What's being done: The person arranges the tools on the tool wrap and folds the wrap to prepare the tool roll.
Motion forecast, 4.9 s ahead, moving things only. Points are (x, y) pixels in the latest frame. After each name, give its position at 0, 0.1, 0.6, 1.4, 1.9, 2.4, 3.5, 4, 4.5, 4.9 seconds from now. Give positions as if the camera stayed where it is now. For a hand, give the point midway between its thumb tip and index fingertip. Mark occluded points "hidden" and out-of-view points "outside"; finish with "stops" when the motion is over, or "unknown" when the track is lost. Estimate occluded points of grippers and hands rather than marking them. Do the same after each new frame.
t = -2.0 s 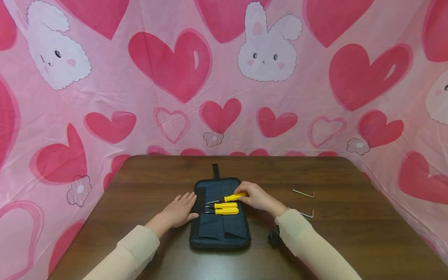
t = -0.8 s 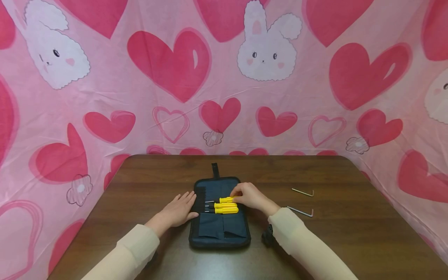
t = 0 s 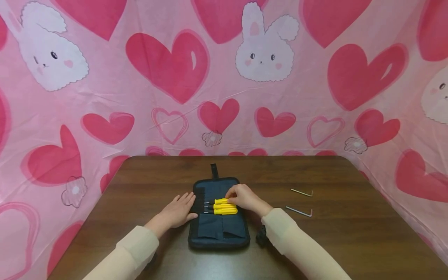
right hand: (226, 202) (225, 202) (224, 202) (225, 201) (231, 194) (239, 186) (265, 181) (280, 188) (290, 200) (295, 207)

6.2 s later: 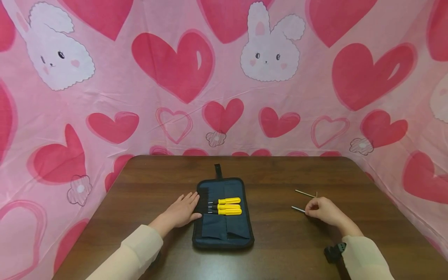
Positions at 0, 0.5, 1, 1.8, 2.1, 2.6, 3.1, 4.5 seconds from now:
silver hex key: (304, 211) (300, 202) (293, 193) (272, 182) (265, 179) (252, 175) (240, 177) (222, 195)
right hand: (308, 216) (303, 206) (295, 196) (273, 184) (265, 181) (253, 177) (240, 179) (222, 197)

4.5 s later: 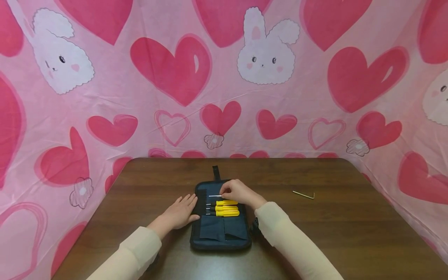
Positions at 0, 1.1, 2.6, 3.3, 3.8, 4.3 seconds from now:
silver hex key: (220, 196) (216, 200) stops
right hand: (220, 198) (216, 202) (209, 202) (208, 202) (211, 197) (222, 187)

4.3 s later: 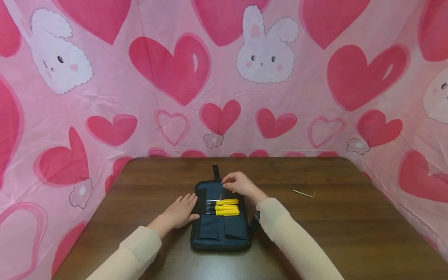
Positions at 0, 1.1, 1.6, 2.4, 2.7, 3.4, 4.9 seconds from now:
right hand: (222, 187) (243, 178) (257, 174) (274, 173) (281, 174) (294, 177) (304, 197)

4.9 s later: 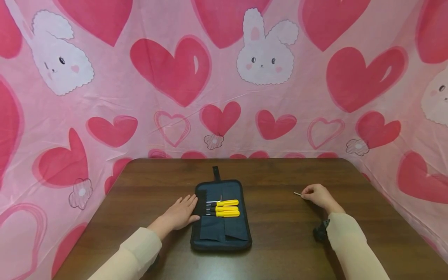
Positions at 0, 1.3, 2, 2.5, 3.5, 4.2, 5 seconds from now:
brass-colored hex key: (302, 195) (294, 178) (284, 173) (274, 170) (251, 168) (237, 172) (225, 178)
right hand: (304, 199) (297, 179) (287, 176) (276, 173) (252, 170) (237, 174) (225, 180)

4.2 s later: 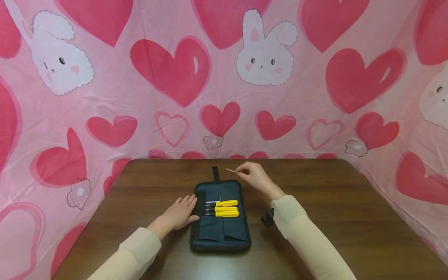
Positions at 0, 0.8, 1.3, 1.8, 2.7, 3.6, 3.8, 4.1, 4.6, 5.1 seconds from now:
brass-colored hex key: (236, 172) (224, 178) (217, 187) (214, 196) (213, 198) (213, 199) (212, 199) stops
right hand: (236, 174) (224, 180) (217, 190) (215, 198) (213, 201) (213, 201) (213, 202) (212, 201) (210, 202) (206, 202)

